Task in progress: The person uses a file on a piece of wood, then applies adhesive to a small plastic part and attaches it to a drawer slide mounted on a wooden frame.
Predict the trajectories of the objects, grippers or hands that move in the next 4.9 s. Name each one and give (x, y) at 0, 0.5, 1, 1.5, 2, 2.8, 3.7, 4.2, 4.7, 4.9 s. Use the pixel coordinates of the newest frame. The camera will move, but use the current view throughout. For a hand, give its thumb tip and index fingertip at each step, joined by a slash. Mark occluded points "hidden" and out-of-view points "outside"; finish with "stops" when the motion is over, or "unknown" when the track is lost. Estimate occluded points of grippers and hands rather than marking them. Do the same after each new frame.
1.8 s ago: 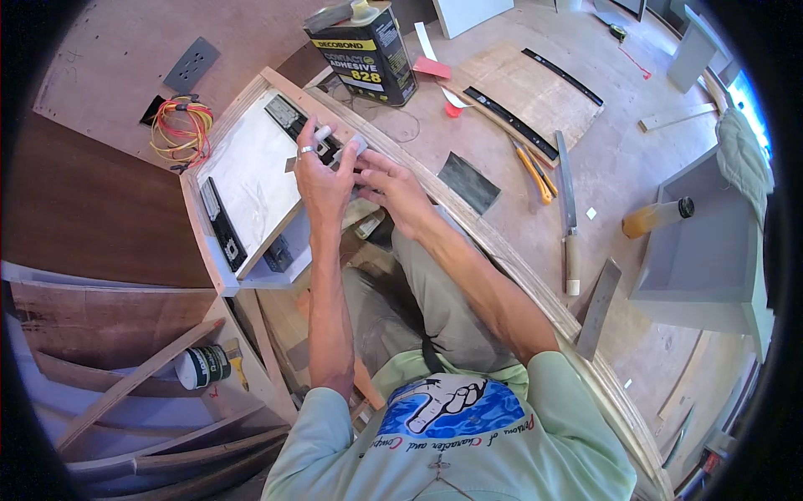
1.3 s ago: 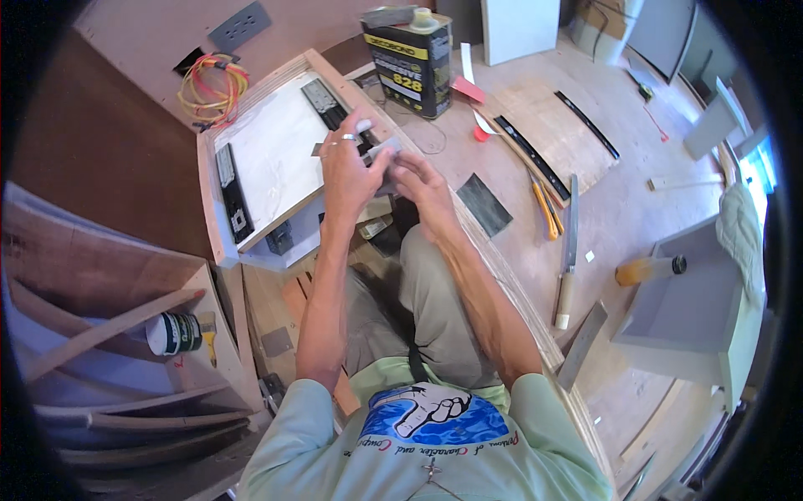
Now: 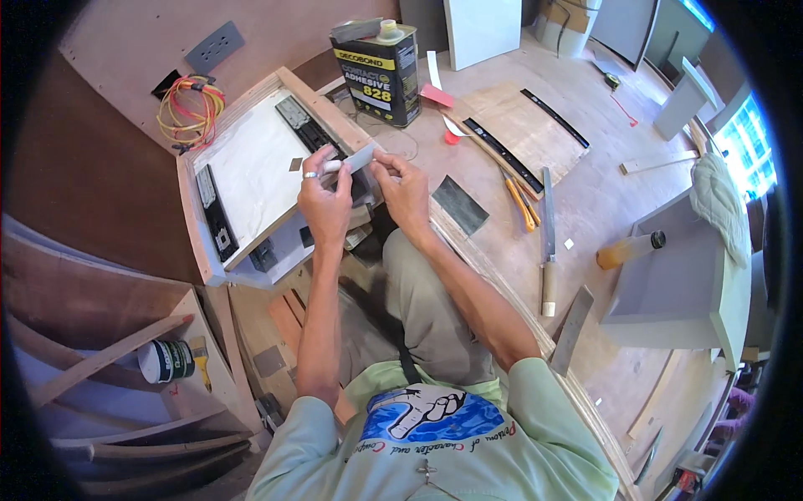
small grey-brown laminate piece: (359, 158) (358, 159) (359, 158) (357, 159) (364, 162) (360, 186) (278, 139) (259, 151) (298, 97) (303, 101)
small white glue tube: (330, 167) (330, 166) hidden hidden hidden (324, 200) (254, 153) hidden hidden hidden
left hand: (343, 165)/(329, 149) (343, 166)/(327, 152) (349, 161)/(326, 145) (361, 157)/(345, 142) (356, 173)/(351, 175) (350, 209)/(348, 196) (280, 154)/(254, 135) (263, 153)/(241, 133) (320, 96)/(297, 80) (318, 100)/(292, 84)
right hand: (375, 166)/(377, 156) (375, 163)/(374, 157) (374, 161)/(387, 144) (372, 161)/(386, 150) (385, 159)/(394, 152) (386, 183)/(386, 170) (418, 176)/(416, 168) (426, 184)/(424, 178) (438, 184)/(437, 177) (426, 184)/(424, 177)

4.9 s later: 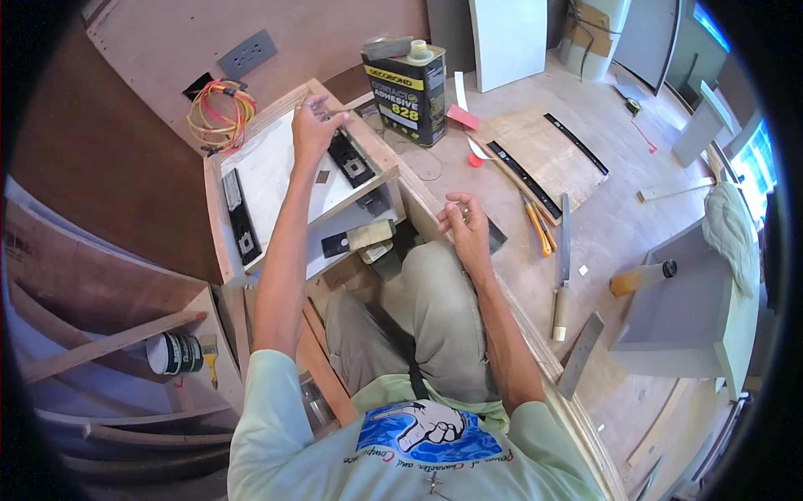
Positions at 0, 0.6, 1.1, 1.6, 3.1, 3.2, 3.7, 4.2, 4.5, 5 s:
small grey-brown laminate piece: (335, 114) (345, 119) (349, 120) (338, 125) (307, 152) (306, 154) (305, 152) (298, 152) stops
small white glue tube: hidden (329, 119) (332, 117) (306, 123) (280, 148) (278, 147) (274, 148) (268, 152) (264, 153) (275, 152)
left hand: (350, 115)/(325, 97) (356, 126)/(338, 107) (362, 129)/(348, 109) (332, 132)/(320, 112) (289, 146)/(287, 139) (288, 144)/(286, 136) (288, 144)/(285, 138) (283, 143)/(277, 133) (276, 140)/(277, 136) (295, 141)/(293, 135)
right hand: (450, 205)/(448, 198) (451, 206)/(449, 200) (454, 205)/(452, 200) (454, 206)/(452, 200) (382, 152)/(375, 122) (381, 155)/(381, 121) (440, 186)/(455, 162) (451, 206)/(464, 186) (450, 210)/(462, 192) (455, 213)/(460, 199)

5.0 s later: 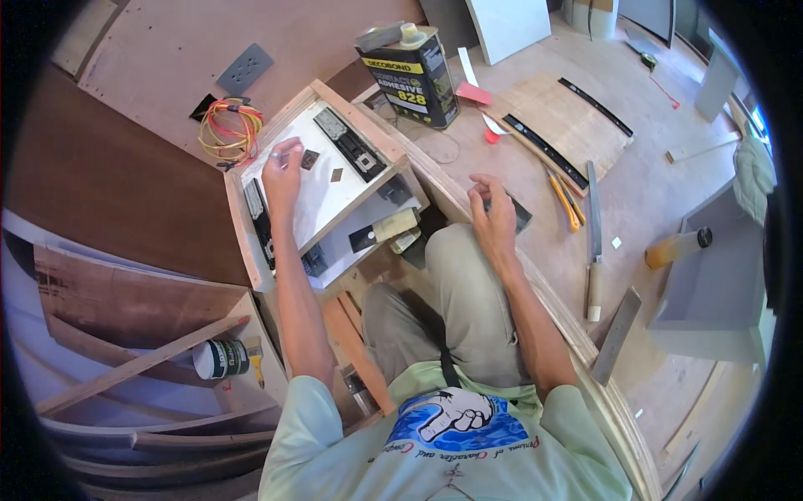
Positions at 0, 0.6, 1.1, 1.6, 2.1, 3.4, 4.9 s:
small white glue tube: (284, 159) (349, 152) (349, 151) (349, 150) (362, 162) (370, 187) hidden
left hand: (301, 145)/(299, 139) (363, 144)/(361, 143) (354, 133)/(351, 133) (362, 143)/(360, 144) (374, 151)/(370, 153) (381, 172)/(382, 172) (255, 196)/(259, 190)
right hand: (472, 194)/(476, 179) (472, 195)/(471, 181) (473, 198)/(474, 183) (471, 196)/(473, 181) (473, 196)/(474, 181) (488, 187)/(487, 178) (481, 180)/(485, 174)

